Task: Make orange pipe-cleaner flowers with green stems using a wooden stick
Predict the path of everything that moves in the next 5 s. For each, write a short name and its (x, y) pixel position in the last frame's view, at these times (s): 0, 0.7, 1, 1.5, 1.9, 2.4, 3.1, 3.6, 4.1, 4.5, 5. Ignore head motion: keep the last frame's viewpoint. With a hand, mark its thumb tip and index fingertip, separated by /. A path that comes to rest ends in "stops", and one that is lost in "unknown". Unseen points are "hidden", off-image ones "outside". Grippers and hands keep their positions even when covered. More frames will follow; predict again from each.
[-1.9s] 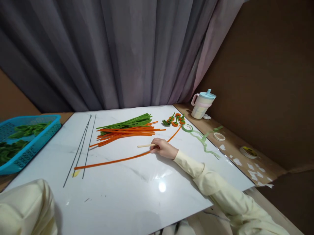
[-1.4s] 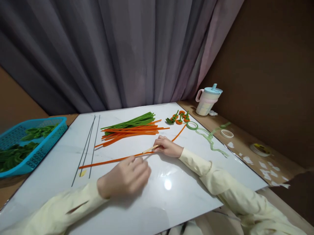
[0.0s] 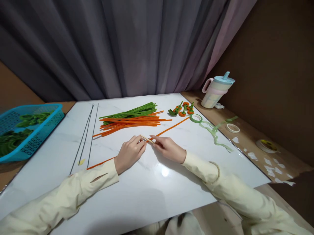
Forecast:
wooden stick: (150, 141) (148, 141) (149, 141) (151, 144) (152, 143) (155, 143) (149, 143) (148, 143) (149, 145) (149, 143) (154, 146)
long orange pipe cleaner: (147, 140) (145, 141) (145, 142) (147, 140) (149, 140) (150, 139) (146, 141) (144, 141) (146, 141) (145, 140) (139, 146)
left hand: (145, 144)/(145, 146) (144, 144)/(147, 142) (146, 146)/(148, 145) (147, 145)/(147, 145) (150, 145)/(153, 140) (151, 146)/(154, 132) (145, 148)/(146, 139) (145, 148)/(145, 133) (148, 149)/(149, 141) (149, 150)/(153, 141) (145, 146)/(141, 124)
right hand: (155, 143)/(149, 137) (152, 148)/(147, 142) (154, 150)/(149, 139) (152, 149)/(148, 138) (154, 147)/(149, 139) (156, 145)/(154, 139) (153, 147)/(150, 143) (151, 149)/(147, 142) (150, 150)/(147, 141) (147, 149)/(145, 130) (146, 151)/(140, 137)

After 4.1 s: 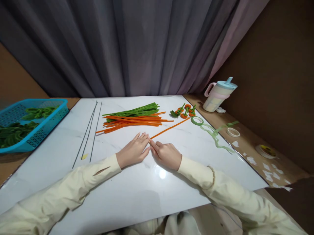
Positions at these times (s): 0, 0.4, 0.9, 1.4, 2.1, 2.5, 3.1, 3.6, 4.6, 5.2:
wooden stick: (151, 144) (152, 142) (156, 145) (160, 148) (156, 137) (159, 137) (152, 140) (149, 142) hidden hidden
left hand: (149, 148)/(151, 140) (150, 149)/(154, 140) (147, 145)/(144, 124) (153, 154)/(150, 135) (154, 154)/(151, 136) (154, 154)/(148, 136) (149, 147)/(145, 134) (148, 147)/(148, 135) (149, 148)/(145, 133) (149, 148)/(145, 133)
right hand: (152, 149)/(149, 141) (149, 148)/(148, 129) (148, 149)/(142, 136) (154, 145)/(147, 136) (154, 144)/(147, 135) (160, 142)/(157, 131) (157, 144)/(149, 135) (151, 149)/(147, 140) (145, 134)/(142, 127) (144, 136)/(142, 127)

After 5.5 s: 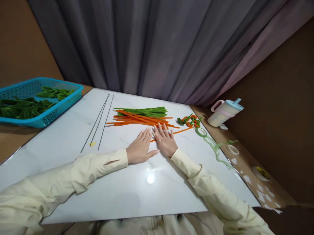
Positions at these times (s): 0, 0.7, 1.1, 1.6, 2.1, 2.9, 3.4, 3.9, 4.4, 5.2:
left hand: (159, 152)/(153, 133) (158, 154)/(153, 134) (159, 155)/(153, 134) (159, 155)/(157, 136) (159, 155)/(157, 137) (160, 156)/(155, 138) (159, 156)/(154, 140) stops
right hand: (156, 135)/(155, 126) (153, 136)/(155, 125) (156, 135)/(157, 124) (158, 133)/(162, 123) (158, 130)/(161, 120) (155, 132)/(154, 123) (154, 132)/(157, 122) (155, 130)/(160, 121) (155, 131)/(159, 121) (153, 132)/(156, 123)

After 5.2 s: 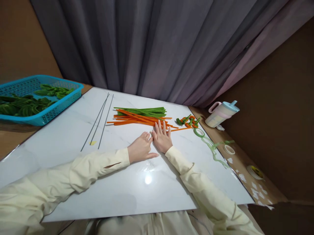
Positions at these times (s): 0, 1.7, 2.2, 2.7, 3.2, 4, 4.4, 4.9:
long orange pipe cleaner: (153, 138) (158, 137) (156, 137) (161, 134) (157, 128) (170, 149) (189, 153) (196, 144)
left hand: (158, 155)/(151, 141) (153, 139)/(158, 139) (155, 134)/(155, 133) (164, 134)/(160, 137) (148, 130)/(152, 134) (163, 148)/(168, 148) (169, 148)/(172, 146) (161, 149)/(167, 148)

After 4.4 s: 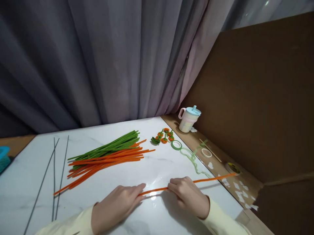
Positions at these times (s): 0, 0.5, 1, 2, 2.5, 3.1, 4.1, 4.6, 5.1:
wooden stick: (210, 151) (210, 151) (204, 143) (133, 170) (133, 166) (131, 164) (129, 158) (129, 154) (154, 167)
long orange pipe cleaner: (168, 189) (172, 171) (172, 187) (165, 158) (164, 153) (164, 151) (170, 145) (154, 126) (122, 87)
left hand: (143, 197)/(147, 188) (135, 202)/(142, 194) (132, 201)/(140, 190) (135, 182)/(144, 164) (142, 168)/(139, 172) (140, 165)/(143, 165) (134, 162)/(132, 166) (133, 163)/(138, 158) (145, 167)/(152, 169)
right hand: (179, 194)/(174, 197) (173, 165)/(171, 160) (203, 145)/(204, 143) (136, 163)/(138, 153) (136, 159)/(136, 157) (143, 163)/(136, 156) (138, 157)/(137, 161) unknown

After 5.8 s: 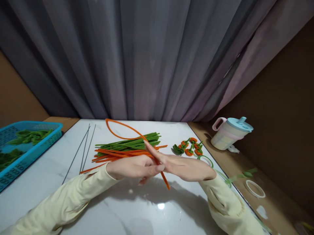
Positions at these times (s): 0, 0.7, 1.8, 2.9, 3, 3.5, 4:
wooden stick: (171, 173) (165, 159) (170, 161) (185, 164) stops
long orange pipe cleaner: (109, 120) (176, 100) (112, 99) (132, 90) (139, 89) (180, 101) (152, 91)
left hand: (168, 168)/(154, 177) (161, 144)/(155, 160) (160, 153)/(146, 169) (161, 159)/(152, 172) (161, 159)/(152, 172) (160, 154)/(150, 164) (158, 151)/(155, 143)
right hand: (158, 160)/(143, 146) (155, 159)/(159, 126) (155, 171)/(156, 168) (159, 169)/(159, 176) (160, 169)/(161, 176) (155, 166)/(160, 171) (157, 163)/(156, 162)

